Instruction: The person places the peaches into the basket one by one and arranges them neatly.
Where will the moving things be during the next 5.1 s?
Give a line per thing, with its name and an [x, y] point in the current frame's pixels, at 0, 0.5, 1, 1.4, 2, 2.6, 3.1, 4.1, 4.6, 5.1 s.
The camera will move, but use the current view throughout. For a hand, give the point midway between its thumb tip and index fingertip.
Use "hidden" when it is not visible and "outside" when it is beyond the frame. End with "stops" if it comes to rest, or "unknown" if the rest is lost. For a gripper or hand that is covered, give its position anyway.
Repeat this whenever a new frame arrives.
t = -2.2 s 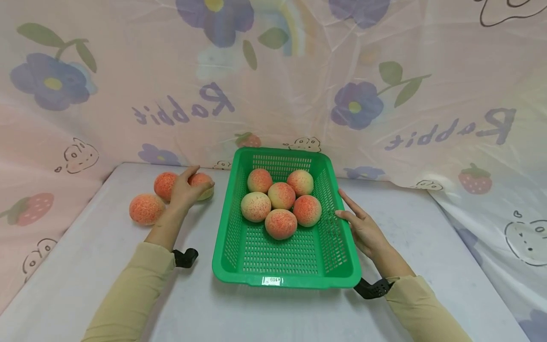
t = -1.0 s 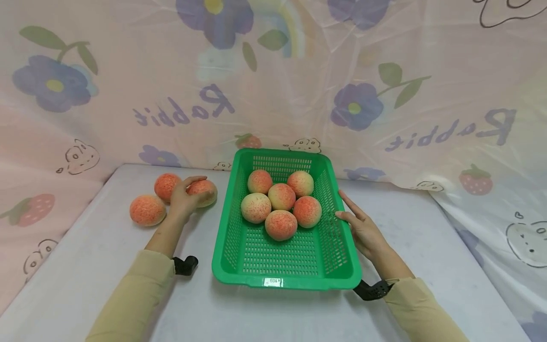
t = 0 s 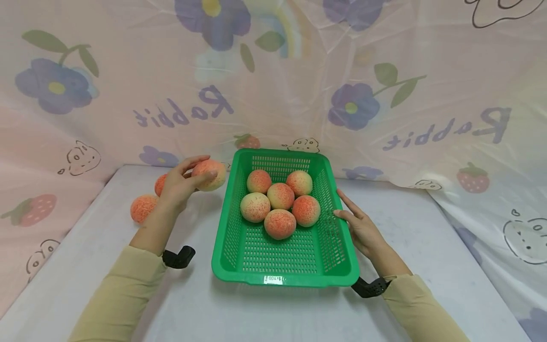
red-yellow peach: [209, 175] [225, 174] [240, 183] [251, 188] [271, 201] [278, 224] [290, 256] stops
left hand: [213, 164] [229, 165] [246, 175] [259, 180] [284, 195] [292, 218] [292, 224] [264, 184] [241, 181] [212, 167]

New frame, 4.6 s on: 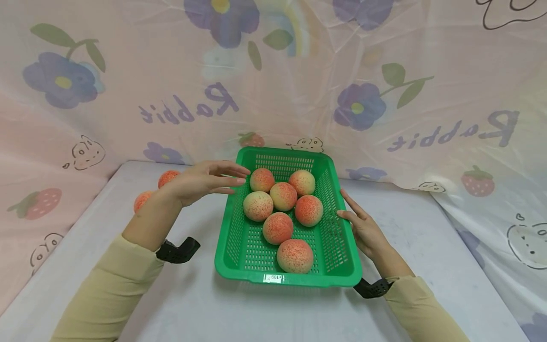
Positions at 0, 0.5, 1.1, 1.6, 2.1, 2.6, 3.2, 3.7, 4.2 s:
red-yellow peach: [172, 182] [172, 182] [172, 182] [172, 182] [179, 184] [192, 186] [200, 184] [216, 174] [235, 187]
left hand: [246, 179] [216, 164] [186, 152] [178, 156] [183, 167] [196, 176] [204, 173] [222, 163] [243, 181]

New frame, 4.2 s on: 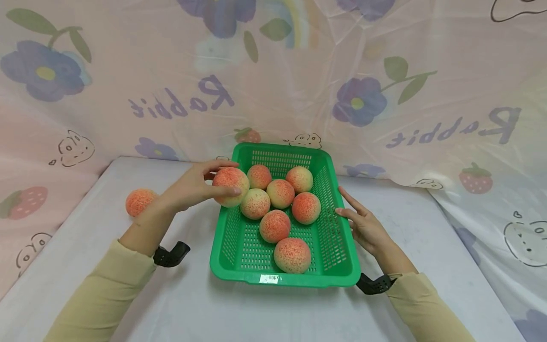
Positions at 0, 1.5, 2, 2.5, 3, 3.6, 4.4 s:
red-yellow peach: [231, 186] [249, 243] [252, 250] stops
left hand: [239, 179] [260, 248] [262, 233] [256, 190] [219, 160] [179, 155] [160, 166]

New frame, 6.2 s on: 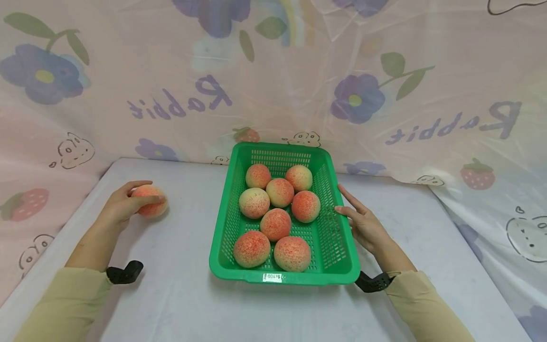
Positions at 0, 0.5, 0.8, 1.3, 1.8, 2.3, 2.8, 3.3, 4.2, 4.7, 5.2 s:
red-yellow peach: [150, 200] [163, 187] [180, 180] [197, 173] [218, 167] [240, 163] [261, 171] [282, 184] [301, 211] [308, 223] [315, 230]
left hand: [156, 190] [170, 177] [186, 170] [205, 163] [227, 157] [250, 153] [271, 160] [293, 175] [315, 206] [321, 215] [322, 224]

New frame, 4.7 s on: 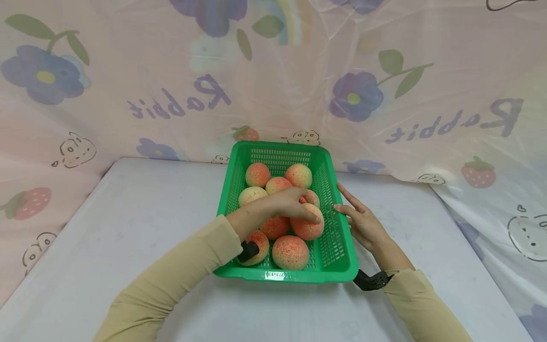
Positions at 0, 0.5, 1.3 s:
left hand: [320, 214] [321, 222] [309, 206]

